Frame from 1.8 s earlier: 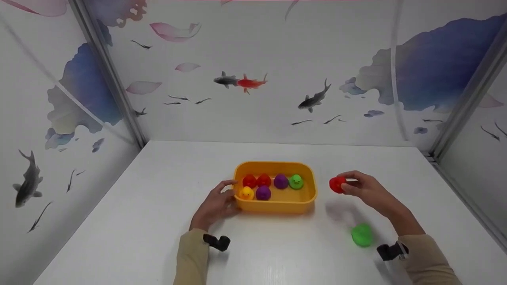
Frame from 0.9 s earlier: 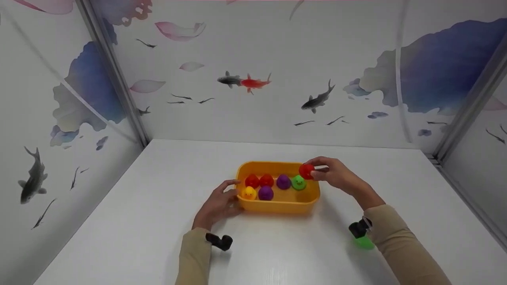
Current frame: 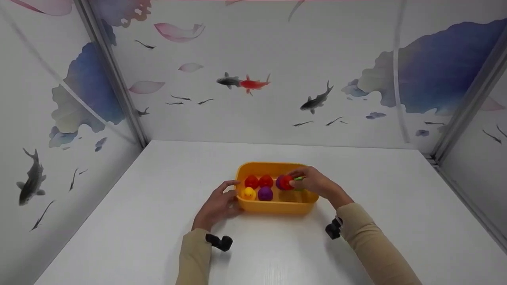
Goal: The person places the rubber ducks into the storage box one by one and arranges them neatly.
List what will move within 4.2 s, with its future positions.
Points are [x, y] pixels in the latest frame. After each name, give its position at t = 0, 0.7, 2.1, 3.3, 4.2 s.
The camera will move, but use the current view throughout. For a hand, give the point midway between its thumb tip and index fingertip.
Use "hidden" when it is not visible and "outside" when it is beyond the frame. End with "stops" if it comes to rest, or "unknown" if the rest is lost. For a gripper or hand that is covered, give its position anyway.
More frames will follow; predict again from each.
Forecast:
red rubber duck: [285, 183] [283, 193] stops
right hand: [291, 180] [288, 190] [294, 186] [347, 200] [358, 213]

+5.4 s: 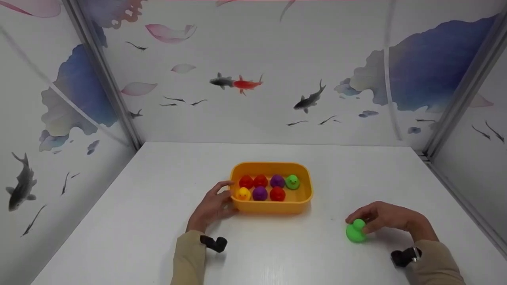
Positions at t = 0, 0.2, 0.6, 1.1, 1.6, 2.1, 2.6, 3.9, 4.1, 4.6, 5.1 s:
green rubber duck: [356, 230] [354, 228] [351, 221] [342, 216] [334, 210] [326, 200] [313, 189] [294, 193] stops
right hand: [358, 225] [358, 223] [354, 218] [346, 213] [336, 207] [327, 199] [314, 188] [297, 188] [297, 189] stops

